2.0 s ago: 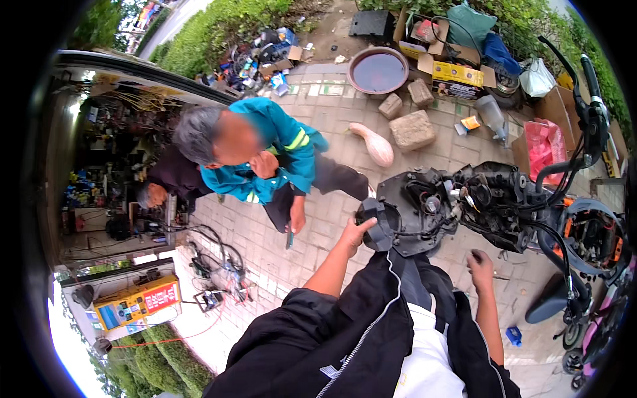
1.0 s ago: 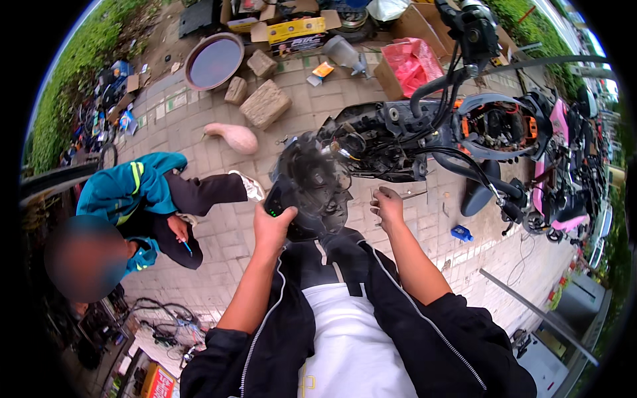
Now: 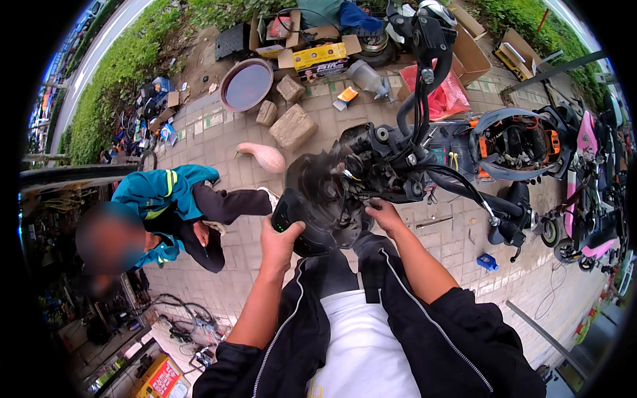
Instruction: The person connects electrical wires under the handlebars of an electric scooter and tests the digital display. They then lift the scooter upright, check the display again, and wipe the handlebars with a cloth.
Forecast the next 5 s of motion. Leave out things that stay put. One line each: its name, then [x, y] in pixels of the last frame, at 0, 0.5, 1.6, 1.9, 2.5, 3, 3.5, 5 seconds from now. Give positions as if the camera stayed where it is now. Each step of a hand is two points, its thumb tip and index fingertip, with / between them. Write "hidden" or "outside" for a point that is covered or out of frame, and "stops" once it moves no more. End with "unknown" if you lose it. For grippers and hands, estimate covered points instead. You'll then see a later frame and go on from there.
gray and orange scooter front fairing with headlight and dashboard: [320, 202] [309, 222] [303, 216] [305, 213] [319, 206] [327, 207] [338, 207] [351, 197]
black scooter handlebars: [418, 154] [414, 153] [388, 144] [393, 145] [406, 151] [418, 151] [423, 151] [434, 143]
left hand: [301, 223]/[286, 213] [283, 251]/[271, 239] [276, 235]/[266, 223] [280, 231]/[270, 219] [305, 216]/[292, 208] [327, 215]/[306, 209] [347, 216]/[317, 207] [311, 132]/[320, 134]
right hand: [366, 208]/[368, 201] [360, 207]/[360, 204] [359, 187]/[351, 183] [361, 186]/[355, 178] [364, 201]/[363, 202] [359, 225]/[353, 218] [368, 225]/[361, 215] [391, 210]/[376, 206]

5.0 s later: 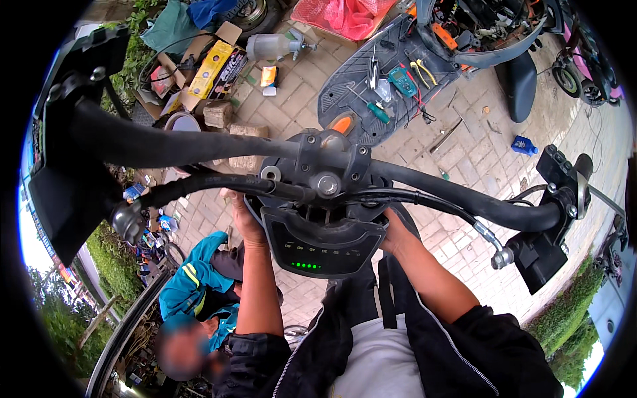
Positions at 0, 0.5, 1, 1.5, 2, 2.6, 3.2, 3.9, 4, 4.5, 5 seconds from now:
gray and orange scooter front fairing with headlight and dashboard: [318, 221] [319, 220] [323, 184] [341, 154] [344, 140] [319, 150] [280, 166] [262, 188] [251, 183] [242, 188] [252, 185]
black scooter handlebars: [328, 159] [336, 161] [359, 151] hidden hidden hidden hidden hidden hidden hidden hidden
left hand: [229, 195]/[245, 179] [227, 189]/[245, 175] [246, 205]/[252, 197] [285, 192]/[294, 175] [294, 180]/[296, 169] [276, 172]/[280, 161] [258, 165]/[266, 154] [269, 193]/[268, 183] [271, 182]/[261, 170] [260, 173]/[254, 172] [270, 172]/[263, 164]
right hand: [373, 199]/[355, 204] [386, 204]/[359, 206] [382, 214]/[377, 203] [366, 207]/[369, 187] [370, 180]/[377, 163] [341, 185]/[342, 179] [318, 195]/[309, 189] [317, 192]/[320, 188] [316, 191]/[318, 187] [308, 192]/[312, 184] [305, 191]/[310, 180]

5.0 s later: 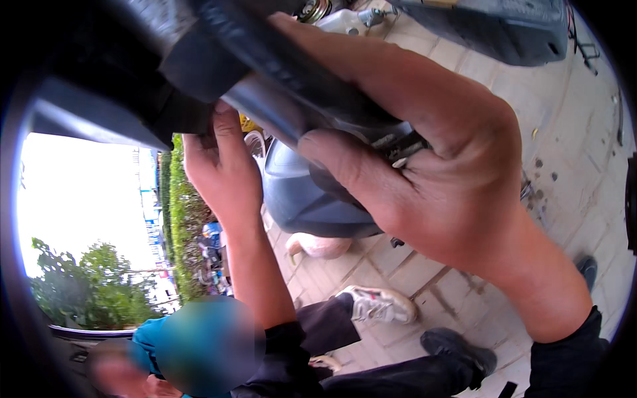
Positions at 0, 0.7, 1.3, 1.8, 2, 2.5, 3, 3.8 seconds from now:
gray and orange scooter front fairing with headlight and dashboard: [99, 90] [187, 63] [83, 145] [116, 24] [108, 65] hidden outside hidden
left hand: [220, 105]/[219, 95] [245, 164]/[224, 142] [207, 148]/[190, 124] unknown
right hand: [311, 146]/[295, 37] [565, 146]/[513, 84] unknown

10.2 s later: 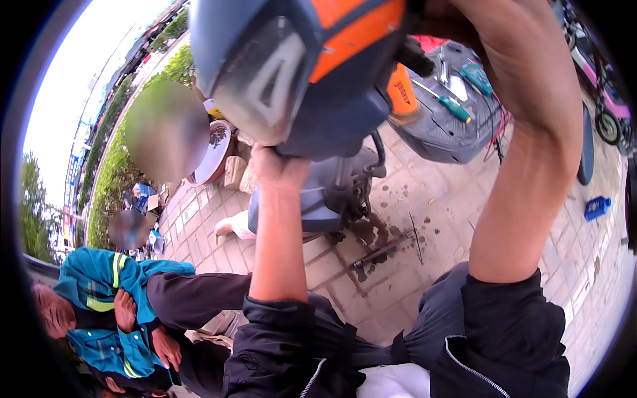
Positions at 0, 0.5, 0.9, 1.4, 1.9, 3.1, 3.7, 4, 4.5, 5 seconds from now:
gray and orange scooter front fairing with headlight and dashboard: [299, 65] [282, 0] outside [288, 4] outside outside outside outside outside outside
left hand: [274, 120]/[283, 98] [264, 115]/[280, 96] [266, 116]/[284, 96] [246, 117]/[259, 100] [215, 93]/[225, 82] outside outside outside outside outside
right hand: outside outside [287, 3]/outside [271, 26]/outside [257, 38]/outside outside outside outside unknown

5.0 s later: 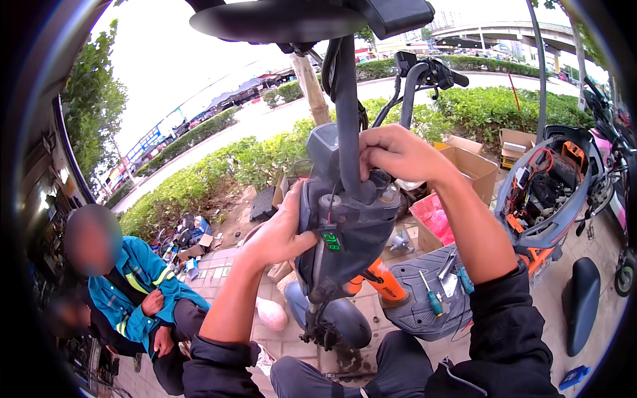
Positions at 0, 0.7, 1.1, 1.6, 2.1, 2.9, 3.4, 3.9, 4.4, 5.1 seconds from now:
gray and orange scooter front fairing with headlight and dashboard: [314, 204] [310, 213] [313, 207] [322, 237] [300, 236] [319, 215] [300, 234] [322, 232] [304, 221] [298, 232]
small green-digit voltage meter: [331, 240] [345, 239] [381, 233] [393, 229] [397, 236] [355, 201] [340, 165] [341, 165] [349, 167] [391, 176]
black scooter handlebars: [363, 184] [363, 190] [364, 185] [367, 183] [367, 183] [367, 183] [367, 183] [367, 183] [371, 162] [392, 203]
left hand: [313, 238]/[305, 183] [314, 237]/[298, 178] [318, 234]/[305, 180] [330, 230]/[304, 182] [352, 242]/[307, 195] [339, 244]/[300, 195] [349, 244]/[304, 191] [313, 197]/[302, 168] [334, 199]/[319, 177] [377, 222]/[347, 187]
right hand: [367, 162]/[352, 164] [360, 182]/[333, 189] [377, 171]/[358, 170] [387, 241]/[393, 203] [381, 258]/[402, 206] [355, 229]/[377, 187] [351, 184]/[374, 142] [337, 191]/[371, 149] [348, 196]/[377, 155] [370, 207]/[416, 167]

